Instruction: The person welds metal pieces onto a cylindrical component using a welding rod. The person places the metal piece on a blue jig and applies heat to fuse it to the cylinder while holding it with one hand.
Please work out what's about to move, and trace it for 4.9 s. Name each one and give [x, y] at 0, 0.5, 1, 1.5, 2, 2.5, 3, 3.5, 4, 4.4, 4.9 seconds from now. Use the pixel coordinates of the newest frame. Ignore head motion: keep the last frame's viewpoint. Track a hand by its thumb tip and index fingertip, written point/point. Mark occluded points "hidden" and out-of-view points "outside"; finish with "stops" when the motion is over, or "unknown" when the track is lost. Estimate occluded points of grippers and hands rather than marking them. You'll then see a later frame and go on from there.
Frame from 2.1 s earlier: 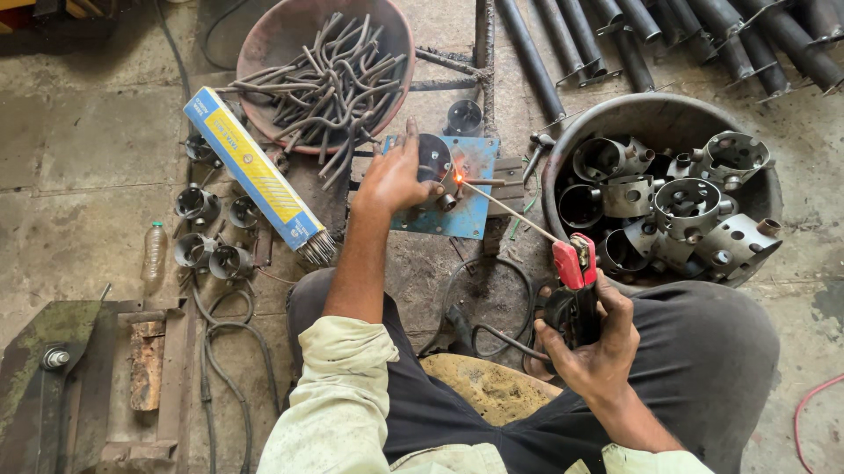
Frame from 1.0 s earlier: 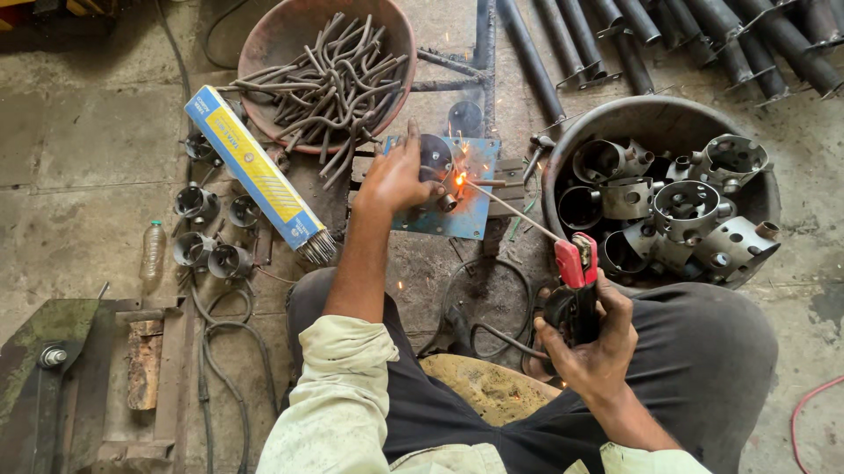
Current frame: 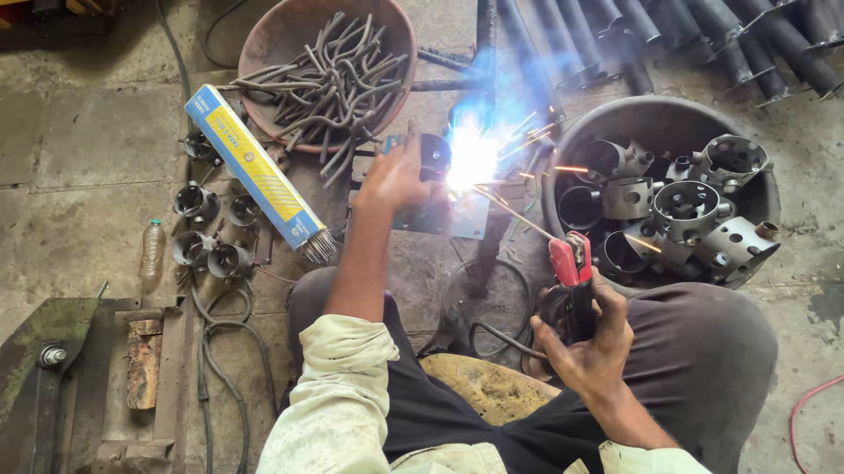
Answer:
red and black electrode holder with welding rod: [575, 282] [582, 279] [578, 277] [621, 268] [636, 265] [662, 262] [690, 277] [680, 252] [684, 266] [687, 266] [679, 261]
perforated metal cylinder with rod: [429, 163] [430, 166] [429, 164] [430, 164] [423, 163] [422, 153] [179, 198] [210, 311] [238, 248] stops
bent metal rod: hidden hidden hidden hidden hidden hidden hidden hidden hidden [365, 140] [431, 164]
left hand: [431, 188]/[406, 116] [434, 195]/[403, 118] [427, 186]/[406, 120] [440, 195]/[405, 121] [443, 189]/[401, 139] [446, 179]/[399, 113] [170, 208]/[177, 189] [192, 325]/[217, 343] [328, 161]/[318, 141] [359, 145]/[354, 135] [402, 153]/[398, 142]
right hand: [536, 317]/[587, 273] [543, 310]/[597, 268] [540, 313]/[590, 266] [572, 300]/[638, 268] [586, 294]/[654, 267] [616, 286]/[678, 267] [686, 280]/[676, 265] [688, 255]/[664, 253] [701, 275]/[670, 266] [699, 271]/[673, 261] [693, 263]/[665, 254]

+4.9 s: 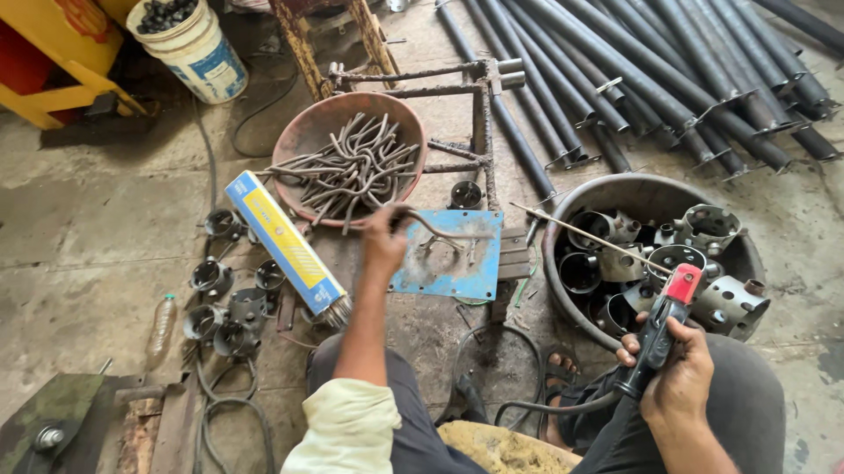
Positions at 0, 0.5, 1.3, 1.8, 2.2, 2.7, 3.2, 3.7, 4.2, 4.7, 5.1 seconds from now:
red and black electrode holder with welding rod: [666, 319] [671, 321] [676, 315] [770, 358] [815, 357] [791, 344] [718, 323] [677, 305] [684, 302] [673, 303] [608, 314]
perforated metal cylinder: [621, 262] [621, 262] [621, 262] [621, 262] [621, 262] [601, 263] [457, 238] [414, 221] [433, 228] stops
bent metal rod: [437, 230] [461, 242] [467, 240] [454, 236] [454, 236] [454, 236] [454, 236] [430, 233] [439, 226] [448, 231] [444, 232]
left hand: [411, 220]/[407, 211] [432, 243]/[438, 230] [433, 240]/[445, 229] [518, 266]/[530, 247] [640, 284]/[635, 230] [607, 274]/[602, 252] [445, 236]/[428, 218] [381, 208]/[385, 213] [404, 220]/[399, 227] [413, 221]/[403, 207] [446, 242]/[400, 204]
right hand: [679, 321]/[654, 313] [683, 325]/[660, 316] [689, 320]/[666, 310] [784, 368]/[762, 342] [828, 376]/[830, 354] [804, 363]/[792, 335] [723, 329]/[700, 311] [680, 317]/[682, 299] [688, 314]/[681, 295] [666, 313]/[685, 298] [573, 344]/[624, 304]

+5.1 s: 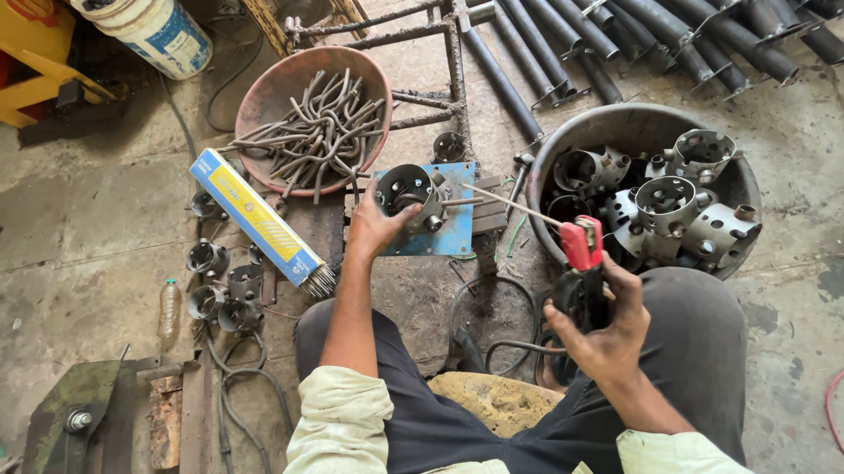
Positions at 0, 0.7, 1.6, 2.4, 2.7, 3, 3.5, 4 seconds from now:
red and black electrode holder with welding rod: [585, 271] [556, 278] [548, 281] stops
left hand: [422, 212]/[372, 178] [424, 216]/[369, 182] [424, 215]/[367, 179] [421, 215]/[368, 181] [421, 212]/[378, 176] [425, 213]/[394, 182] [421, 214]/[386, 179] [423, 213]/[371, 179]
right hand: [552, 305]/[601, 259] [526, 314]/[569, 263] [516, 315]/[558, 268] stops

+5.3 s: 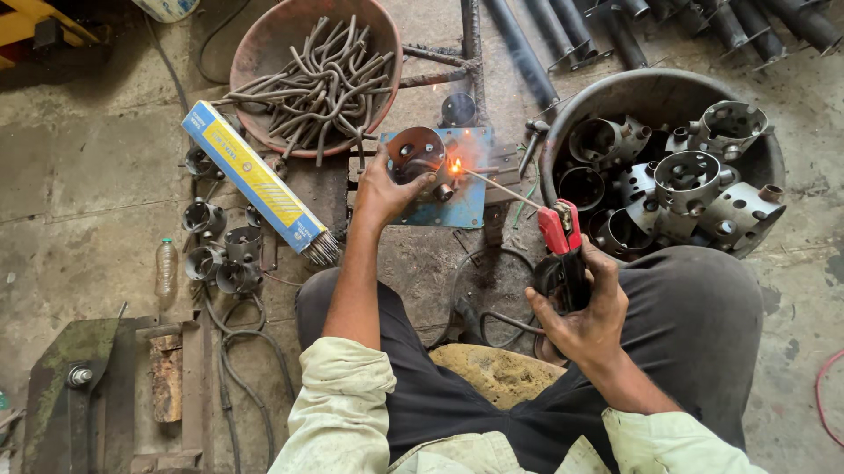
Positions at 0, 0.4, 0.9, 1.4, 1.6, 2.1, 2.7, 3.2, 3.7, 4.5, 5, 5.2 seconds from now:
red and black electrode holder with welding rod: [567, 253] [564, 252] [560, 252] [568, 252] [566, 253] [562, 252] [590, 247] [599, 243] [601, 245] [591, 240] [540, 176] [538, 168]
left hand: [433, 182]/[379, 143] [434, 182]/[377, 143] [436, 179]/[379, 139] [433, 180]/[379, 143] [434, 182]/[377, 144] [432, 176]/[393, 141] [434, 181]/[377, 142] [422, 170]/[375, 200] [431, 194]/[394, 130] [425, 200]/[394, 127] [430, 210]/[403, 135] [433, 208]/[404, 135]
right hand: [532, 288]/[582, 241] [529, 289]/[578, 244] [525, 288]/[571, 242] [532, 287]/[583, 240] [530, 288]/[580, 240] [525, 287]/[574, 239] [547, 277]/[605, 236] [554, 273]/[615, 233] [555, 276]/[618, 236] [554, 268]/[613, 221] [555, 168]/[524, 160] [552, 165]/[520, 159]

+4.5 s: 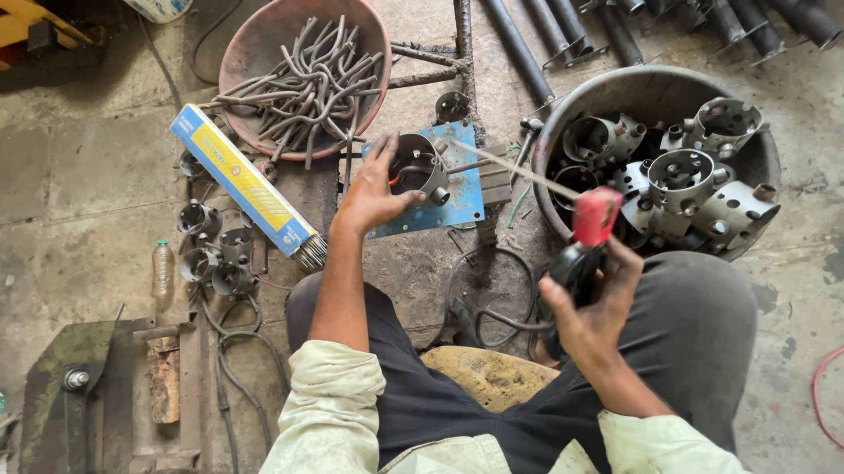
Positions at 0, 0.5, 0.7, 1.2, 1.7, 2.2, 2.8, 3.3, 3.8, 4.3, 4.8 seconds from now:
red and black electrode holder with welding rod: [584, 248] [536, 181] [534, 173] [529, 171] [568, 161] [566, 244] [554, 243] [553, 246] [550, 245] [555, 239] [559, 234]
right hand: [548, 275]/[607, 229] [551, 173]/[520, 165] [548, 170]/[517, 163] [542, 171]/[505, 164] [548, 172]/[560, 156] [534, 284]/[577, 224] [526, 283]/[562, 222] [523, 283]/[564, 223] [520, 283]/[562, 224] [523, 279]/[561, 220] [530, 275]/[562, 220]

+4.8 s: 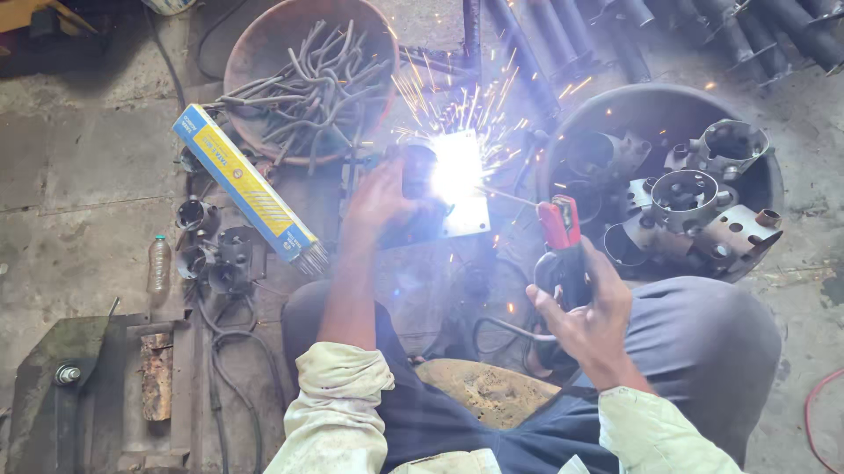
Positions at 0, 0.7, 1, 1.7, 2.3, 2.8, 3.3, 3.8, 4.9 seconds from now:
red and black electrode holder with welding rod: [566, 250] [571, 251] [569, 250] [569, 251] [567, 251] [566, 248] [583, 248] [603, 231] [619, 227]
perforated metal cylinder: [419, 175] [423, 174] [421, 176] [421, 176] [421, 175] [421, 174] [423, 177] [420, 175] [192, 261]
left hand: [432, 207]/[399, 150] [437, 204]/[397, 142] [430, 209]/[407, 148] [430, 211]/[393, 140] [435, 206]/[397, 144] [438, 209]/[404, 157] [428, 212]/[396, 142] [440, 206]/[392, 149] [184, 252]/[205, 259]
right hand: [535, 290]/[570, 236] [535, 287]/[575, 235] [533, 286]/[575, 236] [534, 288]/[578, 239] [532, 287]/[572, 236] [531, 284]/[573, 235] [548, 281]/[592, 230] [567, 265]/[605, 222] [630, 229]/[609, 213]

